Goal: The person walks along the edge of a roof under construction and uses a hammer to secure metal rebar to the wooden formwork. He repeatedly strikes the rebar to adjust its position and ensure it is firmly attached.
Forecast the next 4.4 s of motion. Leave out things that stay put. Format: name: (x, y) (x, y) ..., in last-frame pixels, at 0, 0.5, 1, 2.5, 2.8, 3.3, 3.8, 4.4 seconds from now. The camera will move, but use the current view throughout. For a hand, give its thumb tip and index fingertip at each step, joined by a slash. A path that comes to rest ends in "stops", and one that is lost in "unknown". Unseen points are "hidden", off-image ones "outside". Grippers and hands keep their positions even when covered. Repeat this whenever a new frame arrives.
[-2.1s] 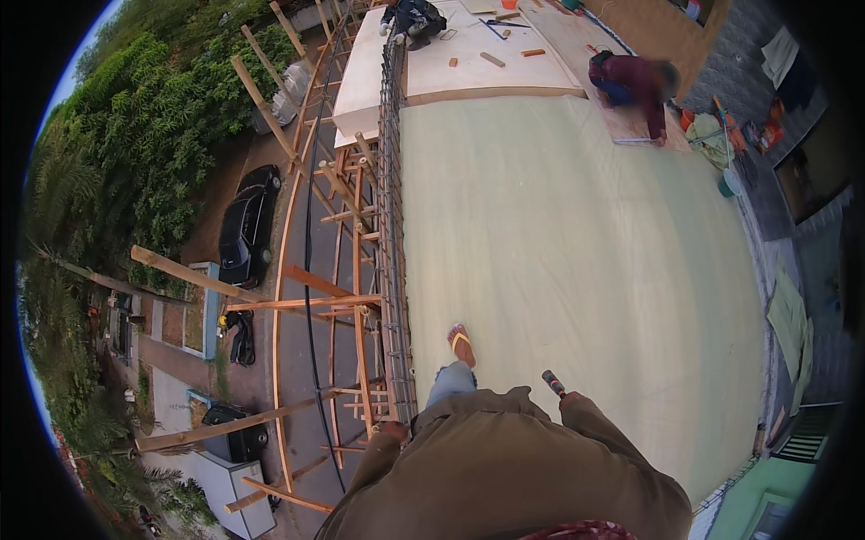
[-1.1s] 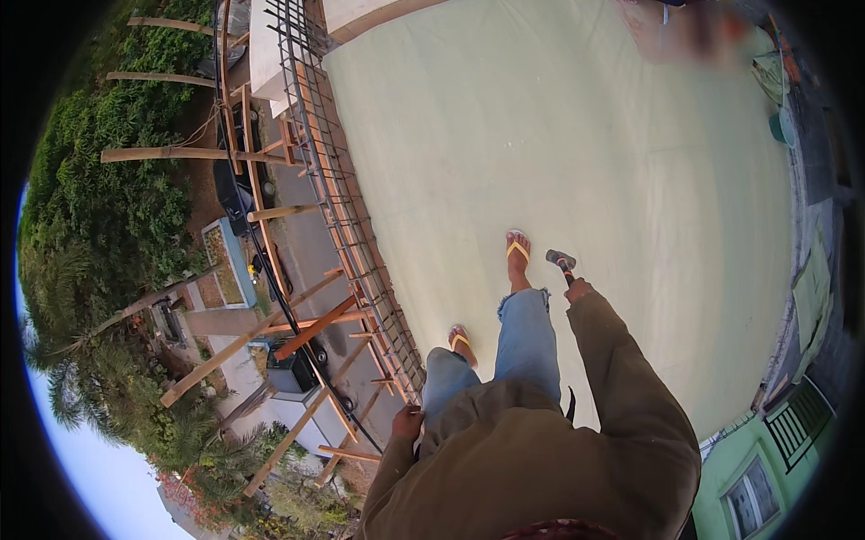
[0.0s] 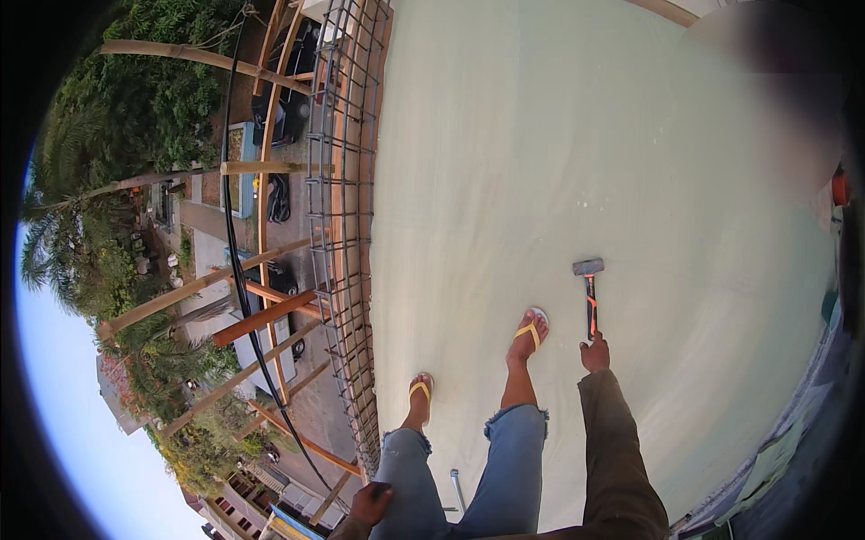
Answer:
left hand: (392, 494)/(388, 488) (365, 472)/(362, 464) (379, 448)/(376, 440) (388, 46)/(385, 100) unknown
right hand: (582, 346)/(597, 332) (519, 438)/(534, 415) unknown

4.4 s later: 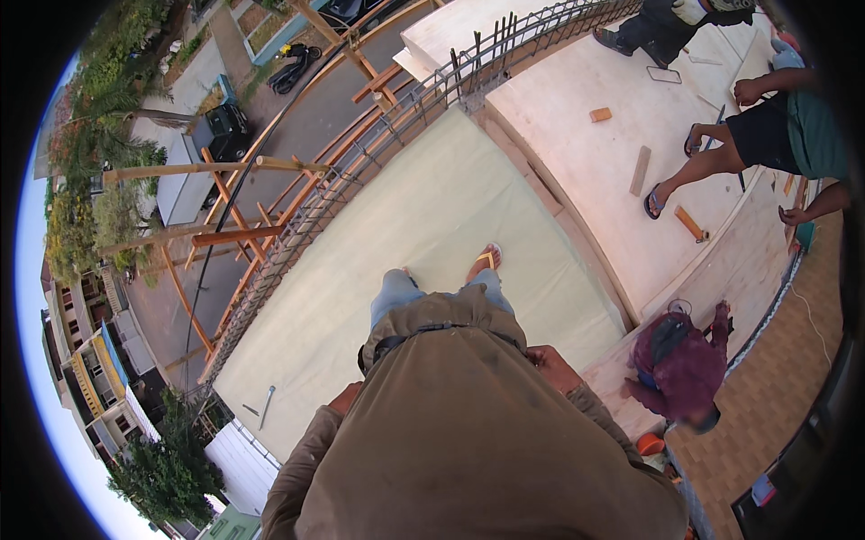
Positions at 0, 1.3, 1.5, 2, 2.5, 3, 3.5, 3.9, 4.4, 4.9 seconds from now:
left hand: (374, 399)/(375, 392) (367, 413)/(374, 397) (368, 410)/(368, 397) (359, 336)/(358, 336) (363, 320)/(361, 318) (403, 339)/(402, 343) (401, 331)/(399, 335) (392, 327)/(391, 327) (378, 288)/(378, 290) (363, 161)/(365, 165)
right hand: (522, 370)/(527, 370) (522, 372)/(525, 372) (517, 363)/(524, 363) (550, 275)/(551, 273) (526, 266)/(528, 262) (536, 220)/(536, 218) (525, 238)/(528, 237) (556, 241)/(557, 238) (554, 247)/(556, 246) (551, 184)/(556, 186)

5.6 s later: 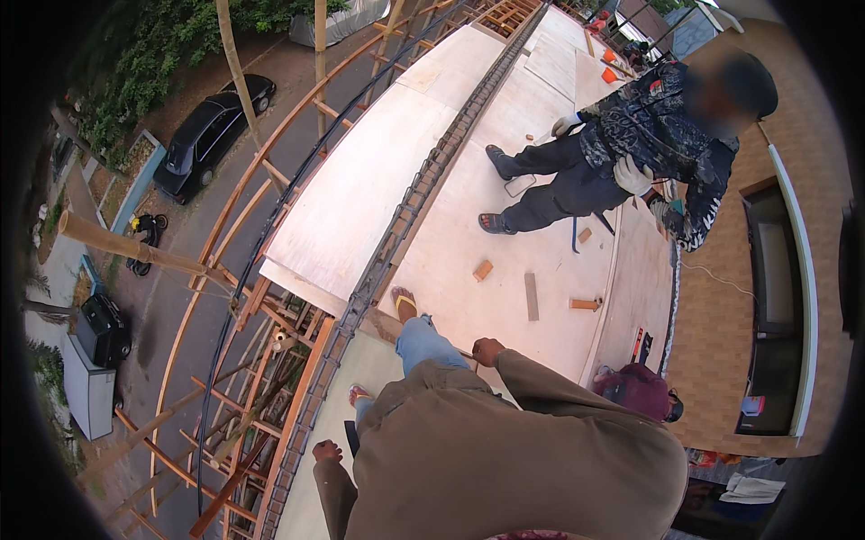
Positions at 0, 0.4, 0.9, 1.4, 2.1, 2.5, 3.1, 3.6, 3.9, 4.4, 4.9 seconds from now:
left hand: (330, 439)/(332, 441) (370, 424)/(360, 426) (308, 400)/(308, 401) (374, 454)/(378, 456) (361, 444)/(364, 445) (360, 444)/(362, 445) (365, 445)/(368, 445) (353, 442)/(356, 443) (346, 439)/(348, 440) (344, 442)/(346, 443) (337, 438)/(338, 439)
right hand: (475, 355)/(477, 353) (460, 260)/(463, 255) (440, 314)/(441, 323) (451, 325)/(458, 320) (433, 302)/(434, 292) (438, 303)/(439, 294) (433, 305)/(435, 296) (438, 311)/(440, 301) (444, 315)/(446, 307) stops

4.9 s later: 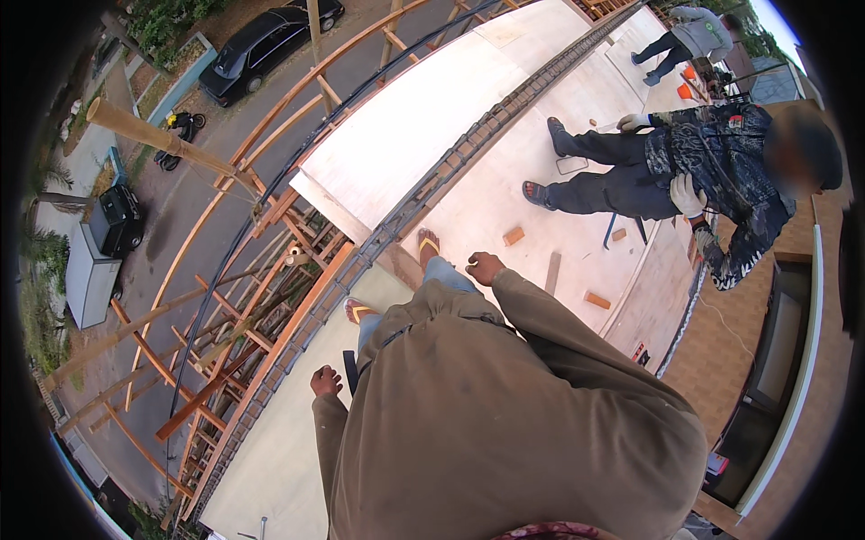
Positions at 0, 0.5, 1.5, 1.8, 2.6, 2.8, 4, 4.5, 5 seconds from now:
left hand: (325, 366)/(327, 366) (329, 365)/(330, 367) (350, 386)/(353, 390) (355, 391)/(358, 393) (353, 374)/(356, 375) (337, 371)/(339, 372) (307, 331)/(307, 332) (294, 318)/(295, 322) (333, 355)/(332, 359)
right hand: (464, 269)/(470, 262) (465, 269)/(469, 262) (427, 229)/(427, 224) (418, 239)/(417, 233) (459, 257)/(463, 248) (465, 271)/(470, 263) (467, 225)/(472, 219) (627, 76)/(650, 71) (500, 247)/(503, 243)

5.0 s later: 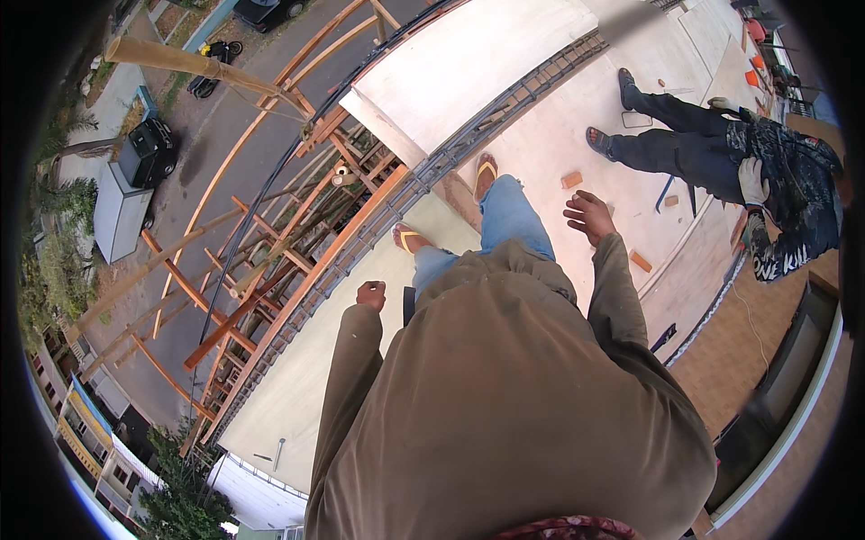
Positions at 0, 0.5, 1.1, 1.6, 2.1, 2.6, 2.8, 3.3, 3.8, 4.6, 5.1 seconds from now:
left hand: (380, 282)/(378, 285) (397, 262)/(391, 262) (419, 207)/(406, 194) (424, 208)/(411, 204) (422, 214)/(409, 208) (423, 213)/(407, 210) (423, 212)/(409, 212) (424, 208)/(409, 209) (427, 208)/(413, 207) (414, 238)/(401, 229) (459, 272)/(425, 277)
right hand: (576, 196)/(577, 191) (481, 188)/(479, 193) (469, 169)/(455, 182) (466, 168)/(444, 177) (462, 169)/(446, 181) (498, 163)/(481, 173) (503, 145)/(492, 149) (482, 140)/(483, 142) (483, 144)/(487, 145) (506, 209)/(510, 200) (511, 217)/(514, 199)

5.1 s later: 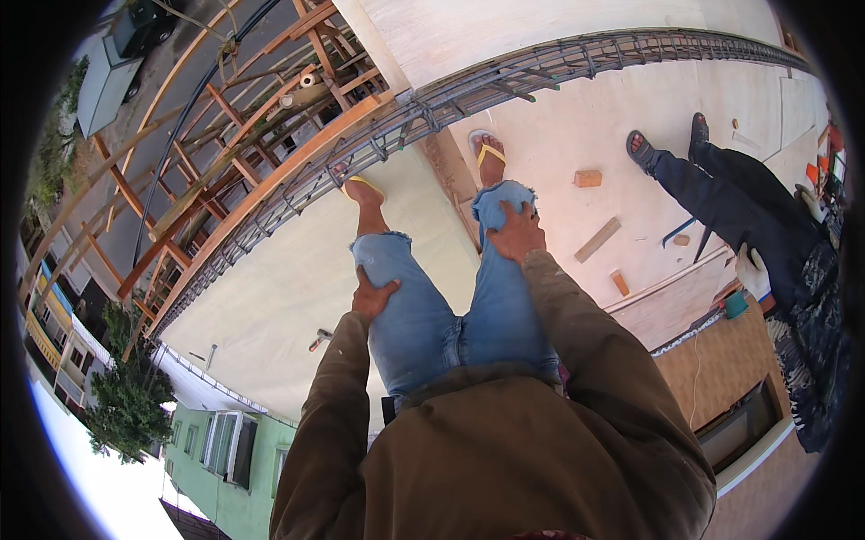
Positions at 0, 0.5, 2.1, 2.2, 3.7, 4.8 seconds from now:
left hand: (399, 281)/(358, 265) (429, 332)/(412, 321) (351, 413)/(357, 408) (345, 413)/(351, 408) (267, 408)/(272, 406) (205, 437)/(208, 433)
right hand: (490, 233)/(507, 203) (564, 209)/(568, 196) (224, 372)/(220, 363) (221, 382)/(216, 374) (194, 419)/(193, 415) (188, 409)/(187, 405)

